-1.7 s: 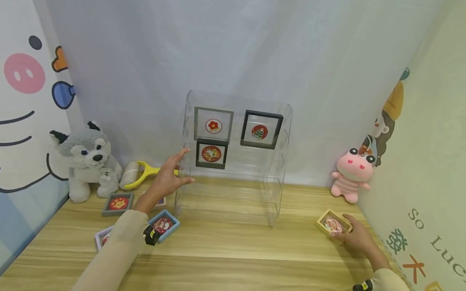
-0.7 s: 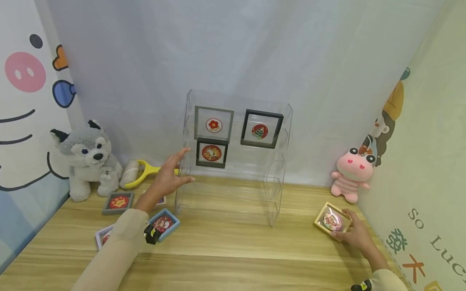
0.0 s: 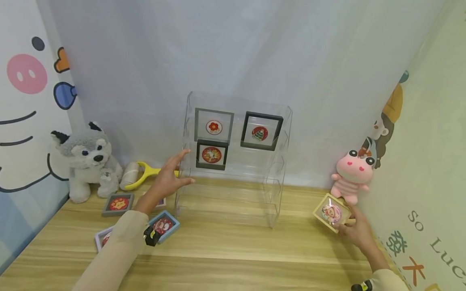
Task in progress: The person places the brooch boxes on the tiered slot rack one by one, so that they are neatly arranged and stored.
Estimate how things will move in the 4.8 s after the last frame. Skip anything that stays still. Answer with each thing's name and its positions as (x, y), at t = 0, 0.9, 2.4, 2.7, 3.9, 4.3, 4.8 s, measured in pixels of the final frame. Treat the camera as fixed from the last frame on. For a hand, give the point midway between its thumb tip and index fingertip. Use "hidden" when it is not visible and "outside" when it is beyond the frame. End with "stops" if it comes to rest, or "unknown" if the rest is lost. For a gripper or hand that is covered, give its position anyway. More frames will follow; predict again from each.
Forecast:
yellow brooch box: (332, 213) (314, 165) (255, 153) (253, 156) (257, 160) stops
right hand: (331, 210) (315, 164) (258, 148) (255, 150) (262, 152) (269, 148) (278, 166)

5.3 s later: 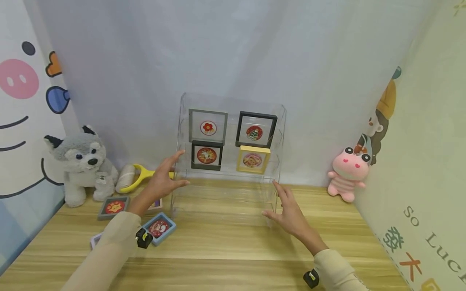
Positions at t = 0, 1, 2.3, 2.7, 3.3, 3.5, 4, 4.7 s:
pale pink brooch box: (156, 204) (156, 204) (156, 204) (151, 200) (150, 199) (149, 199) (147, 185) (175, 174)
left hand: (186, 165) (164, 170) (156, 195) (156, 198) (153, 194) (150, 192) (147, 177) (173, 169)

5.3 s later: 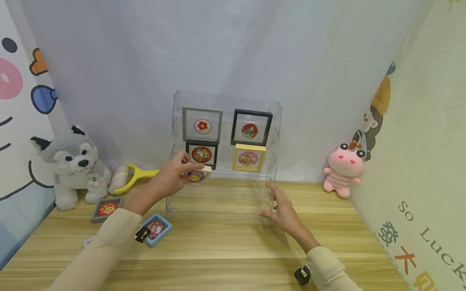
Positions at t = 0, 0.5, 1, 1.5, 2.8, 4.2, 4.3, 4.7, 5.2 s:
left hand: (195, 170) (202, 174) (200, 176) (195, 173) (157, 215) (163, 219) (162, 220) (155, 221) (153, 220)

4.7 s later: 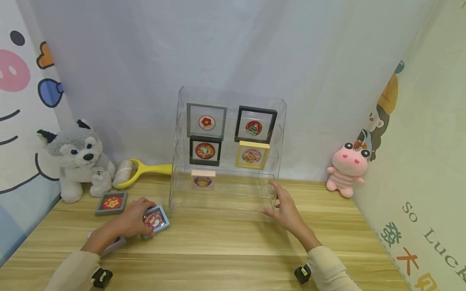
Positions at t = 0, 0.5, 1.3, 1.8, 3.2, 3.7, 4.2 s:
light blue brooch box: (154, 221) (155, 220) (155, 217) (154, 216) (226, 188) (246, 182) (250, 180)
left hand: (158, 216) (156, 215) (156, 214) (154, 209) (221, 182) (240, 177) (244, 175)

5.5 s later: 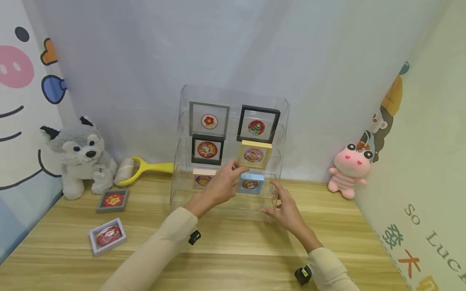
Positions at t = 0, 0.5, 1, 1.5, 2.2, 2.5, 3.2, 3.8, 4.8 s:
gray box with red and yellow brooch: (114, 200) (114, 200) (114, 200) (114, 200) (114, 200) (117, 199) (117, 202) (119, 203) (129, 192)
left hand: (241, 175) (222, 178) (182, 175) (144, 182) (120, 194) (121, 195) (119, 199) (121, 199) (127, 186)

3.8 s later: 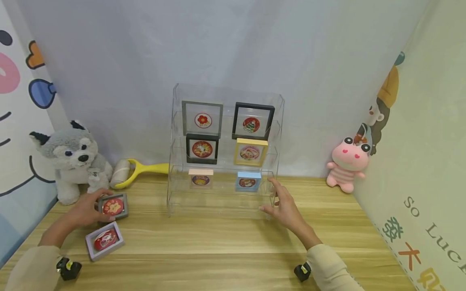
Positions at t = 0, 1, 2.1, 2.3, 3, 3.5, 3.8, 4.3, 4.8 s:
gray box with red and yellow brooch: (113, 207) (123, 195) (190, 192) (196, 195) (201, 202) (198, 204) stops
left hand: (118, 203) (123, 189) (186, 187) (193, 189) (201, 195) (197, 195) (195, 194) (192, 193) (169, 185)

